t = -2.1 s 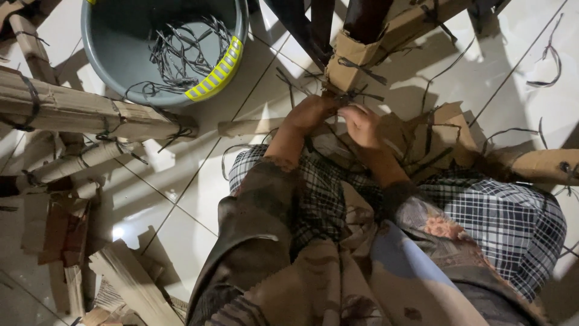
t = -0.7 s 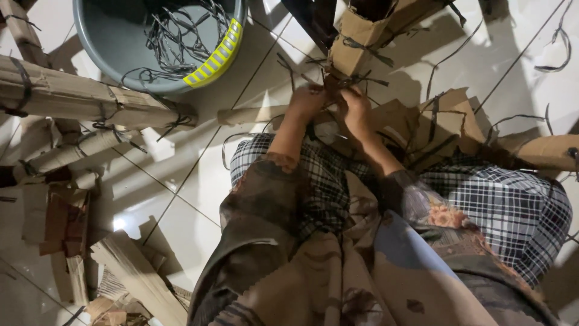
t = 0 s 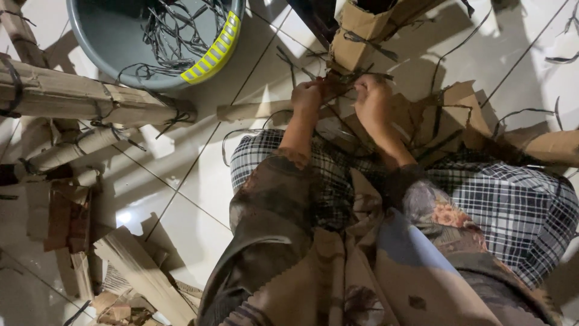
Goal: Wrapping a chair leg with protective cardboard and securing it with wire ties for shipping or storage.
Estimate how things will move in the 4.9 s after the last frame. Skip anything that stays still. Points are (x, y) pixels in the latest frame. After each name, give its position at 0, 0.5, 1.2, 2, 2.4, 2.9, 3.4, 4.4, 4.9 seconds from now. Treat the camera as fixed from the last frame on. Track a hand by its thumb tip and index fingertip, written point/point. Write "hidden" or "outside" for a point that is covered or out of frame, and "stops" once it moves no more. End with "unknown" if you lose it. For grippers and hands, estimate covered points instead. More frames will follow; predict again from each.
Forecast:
knotted black tie: (342, 80) (345, 75) (348, 79) (353, 84) (347, 82) stops
left hand: (317, 92)/(322, 85) (334, 85)/(334, 88) (340, 87)/(336, 89) (350, 90)/(342, 95) (357, 90)/(344, 97) (346, 98)/(336, 96) (339, 94)/(334, 97) (339, 95)/(334, 94) (325, 86)/(315, 78)
right hand: (358, 86)/(358, 83) (362, 75)/(355, 79) (359, 78)/(359, 81) (359, 104)/(362, 99) (350, 104)/(346, 107) (347, 93)/(352, 92) (346, 89)/(349, 88) (348, 89)/(346, 90) (356, 86)/(355, 89)

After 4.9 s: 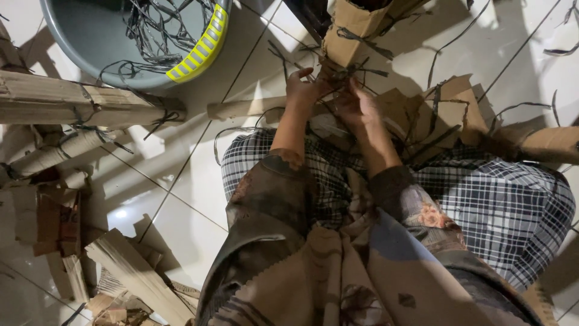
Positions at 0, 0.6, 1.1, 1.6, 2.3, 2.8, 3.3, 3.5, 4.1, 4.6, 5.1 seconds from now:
dark wooden slatted chair: (344, 14) (344, 14) outside outside outside outside outside outside (383, 12) stops
knotted black tie: (339, 74) (341, 76) (352, 76) hidden hidden hidden hidden hidden hidden hidden hidden
black tie strip: hidden hidden hidden hidden hidden hidden hidden hidden hidden (314, 98) (340, 112)
left hand: (317, 80)/(306, 71) (322, 71)/(315, 64) (327, 67)/(336, 62) (424, 65)/(427, 58) outside outside (274, 3)/outside (268, 25)/outside (300, 73)/(283, 26) (282, 106)/(268, 66) (340, 114)/(335, 103)
right hand: (350, 79)/(348, 82) (349, 76)/(355, 73) (354, 78)/(363, 74) (439, 63)/(452, 62) (437, 23)/(459, 7) (447, 18)/(450, 4) (455, 23)/(448, 11) (453, 30)/(445, 21) (433, 37)/(448, 48) (303, 105)/(313, 115) (345, 126)/(347, 119)

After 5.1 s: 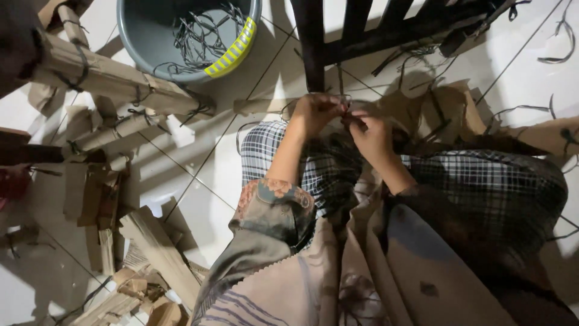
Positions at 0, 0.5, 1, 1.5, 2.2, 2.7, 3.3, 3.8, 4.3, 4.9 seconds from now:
black tie strip: (346, 107) (353, 106) (295, 86) (318, 90) (333, 113) (348, 106) (312, 138) hidden hidden hidden
long curled cardboard sheet: (160, 254) (160, 254) (160, 254) (160, 254) (160, 254) (160, 254) (160, 254) (160, 254) (178, 222) (194, 147)
left hand: (346, 108)/(342, 99) (326, 86)/(325, 88) (296, 83)/(296, 86) (308, 83)/(300, 89) (284, 93)/(284, 83) (293, 129)/(295, 117) (183, 256)/(166, 254) (189, 269)/(164, 279) (198, 254)/(173, 274) (196, 219)/(152, 218)
right hand: (350, 120)/(352, 114) (394, 96)/(397, 103) (424, 112)/(446, 101) (347, 104)/(343, 104) (336, 115)/(339, 105) (353, 119)/(358, 107) (318, 138)/(311, 134) (320, 112)/(303, 101) unknown

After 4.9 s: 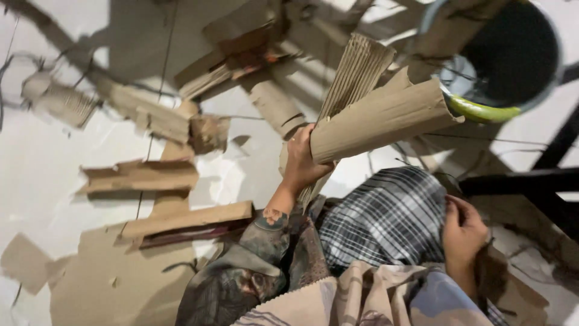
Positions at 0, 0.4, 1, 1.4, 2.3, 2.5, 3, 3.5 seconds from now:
long curled cardboard sheet: (380, 120) (493, 167) (543, 119) (529, 124) (522, 143) (513, 135) (510, 140) (570, 167)
flat corrugated cardboard strip: (351, 81) outside (577, 93) (535, 110) (533, 131) stops
curved corrugated cardboard piece: hidden hidden hidden hidden outside (550, 143) (557, 190) outside
left hand: (334, 160)/(315, 123) (447, 167)/(462, 125) (497, 178)/(493, 132) (508, 187)/(493, 141) (510, 217)/(521, 165) (487, 220)/(498, 203) (508, 220)/(516, 190) (535, 210)/(542, 160)
right hand: (454, 204)/(451, 198) (477, 225)/(489, 218) (491, 174)/(518, 165) (451, 194)/(474, 178) (511, 236)/(527, 232) (504, 206)/(547, 192) (542, 238)/(542, 237) (553, 273)/(568, 276)

